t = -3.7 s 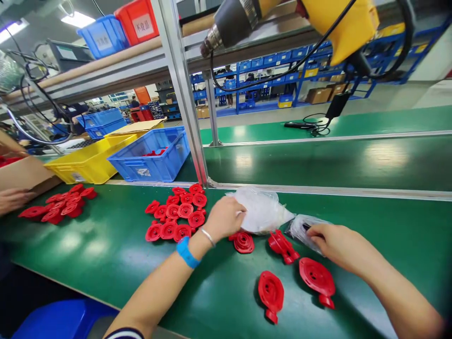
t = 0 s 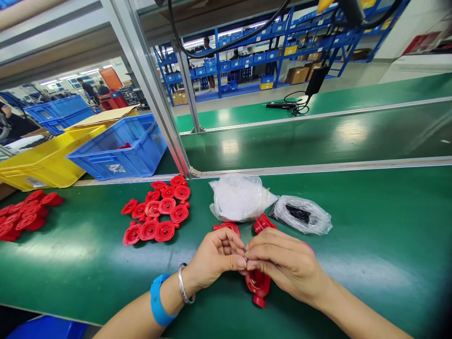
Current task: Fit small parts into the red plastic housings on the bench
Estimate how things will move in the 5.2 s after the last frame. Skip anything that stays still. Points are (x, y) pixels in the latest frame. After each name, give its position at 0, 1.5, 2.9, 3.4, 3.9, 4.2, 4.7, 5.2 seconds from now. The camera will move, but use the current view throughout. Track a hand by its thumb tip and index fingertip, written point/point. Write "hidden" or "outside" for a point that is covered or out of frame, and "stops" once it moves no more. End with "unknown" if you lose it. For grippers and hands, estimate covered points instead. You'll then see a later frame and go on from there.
red plastic housing: (227, 229) (227, 229) (229, 234) (243, 241) (247, 247) (245, 246) (250, 254) (200, 226)
left hand: (249, 265)/(240, 248) (246, 251)/(231, 244) (231, 244)/(233, 223) (235, 238)/(243, 227) (244, 252)/(247, 231) (241, 248)/(247, 231) (246, 256)/(253, 237) (200, 221)/(204, 224)
right hand: (251, 260)/(247, 261) (254, 247)/(247, 246) (265, 229)/(259, 229) (261, 239)/(252, 238) (259, 243)/(251, 245) (257, 242)/(252, 241) (251, 248)/(259, 237) (264, 229)/(263, 223)

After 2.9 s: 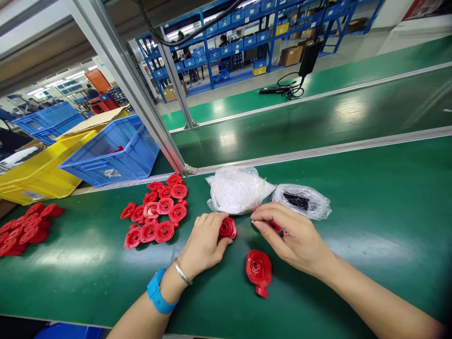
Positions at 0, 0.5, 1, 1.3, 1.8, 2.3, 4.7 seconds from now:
red plastic housing: (227, 229) (239, 236) (243, 241) (242, 241) (247, 248) (198, 223) (184, 222)
left hand: (230, 239)/(230, 218) (230, 234)/(239, 222) (240, 247)/(243, 225) (236, 244)/(243, 225) (242, 252)/(249, 231) (197, 218)/(202, 221) (236, 249)/(243, 248)
right hand: (260, 222)/(254, 222) (256, 233)/(247, 233) (255, 236)/(247, 239) (253, 236)/(248, 236) (247, 243)/(256, 231) (261, 221)/(260, 215) (249, 253)/(242, 254)

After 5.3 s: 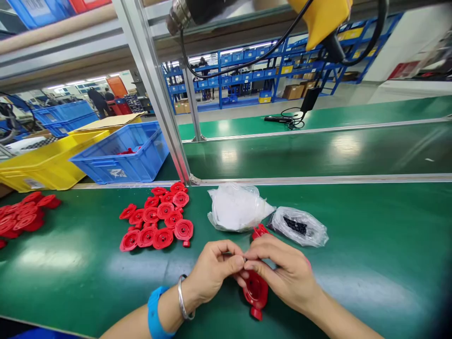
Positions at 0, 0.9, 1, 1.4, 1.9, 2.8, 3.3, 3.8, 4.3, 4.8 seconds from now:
red plastic housing: (256, 290) (256, 290) (256, 290) (256, 290) (256, 290) (256, 290) (256, 290) (256, 290) (268, 268) (240, 253)
left hand: (246, 259)/(242, 262) (245, 256)/(243, 264) (244, 256)/(242, 263) (244, 256)/(242, 263) (246, 257)/(242, 266) (247, 258)/(242, 267) (249, 257)/(244, 264) (269, 322)/(261, 260) (274, 314)/(269, 254) (242, 265)/(237, 235)
right hand: (248, 261)/(248, 260) (258, 267)/(245, 258) (257, 264)/(243, 256) (252, 258)/(246, 256) (254, 261)/(245, 256) (254, 260)/(244, 254) (253, 256)/(246, 257) (263, 247)/(261, 251) (263, 238)/(259, 240) (260, 246)/(255, 246)

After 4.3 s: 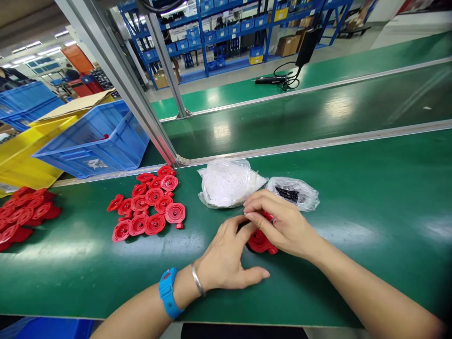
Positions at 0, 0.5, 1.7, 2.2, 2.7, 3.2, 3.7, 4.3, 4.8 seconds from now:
red plastic housing: (258, 239) (229, 230) (236, 240) (235, 234) (197, 200) (184, 198) (174, 196) stops
red plastic housing: (290, 230) (290, 230) (290, 230) (290, 230) (290, 230) (281, 239) (251, 247) stops
small black pin: hidden hidden hidden hidden hidden hidden hidden (278, 192) (232, 239)
left hand: (265, 277)/(259, 226) (232, 241)/(225, 214) (230, 246)/(234, 222) (244, 252)/(229, 220) (199, 207)/(199, 200) (205, 198)/(207, 189) (222, 190)/(225, 190) (224, 205)/(221, 204) (237, 248)/(225, 233)
right hand: (252, 213)/(248, 216) (249, 222)/(243, 223) (235, 235)/(240, 237) (234, 228)/(241, 225) (268, 194)/(265, 191) (278, 248)/(274, 230) (293, 190)/(291, 198) (284, 189)/(285, 195) (239, 239)/(234, 241)

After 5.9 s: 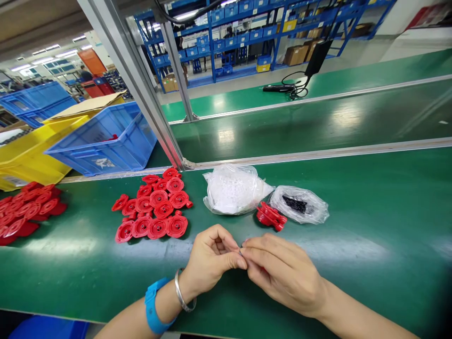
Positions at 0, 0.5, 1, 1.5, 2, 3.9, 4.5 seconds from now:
left hand: (252, 270)/(232, 250) (244, 253)/(231, 245) (247, 255)/(231, 249) (244, 251)/(232, 247) (245, 252)/(233, 250) (238, 255)/(238, 252) (240, 248)/(236, 252)
right hand: (252, 258)/(242, 257) (251, 247)/(246, 249) (251, 252)/(243, 251) (249, 244)/(245, 247) (242, 249)/(245, 251) (250, 250)/(241, 249) (253, 249)/(244, 246)

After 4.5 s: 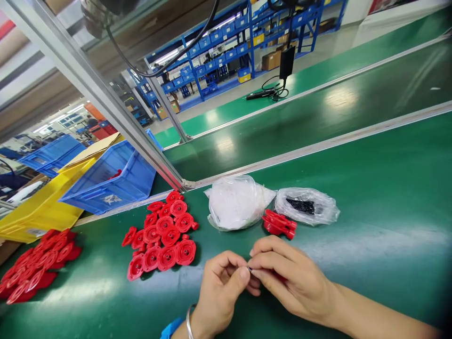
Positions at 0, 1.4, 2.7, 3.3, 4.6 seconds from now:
red plastic housing: (276, 278) (276, 278) (276, 278) (240, 270) (253, 285)
small black pin: (249, 268) (256, 279) hidden hidden hidden
left hand: (249, 269)/(248, 274) (251, 287)/(255, 282) (271, 275)/(266, 245) (243, 281)/(234, 247) (254, 293)/(248, 260)
right hand: (262, 268)/(252, 267) (265, 274)/(260, 277) (279, 221)/(275, 221) (255, 268)/(251, 270) (255, 280)/(256, 264)

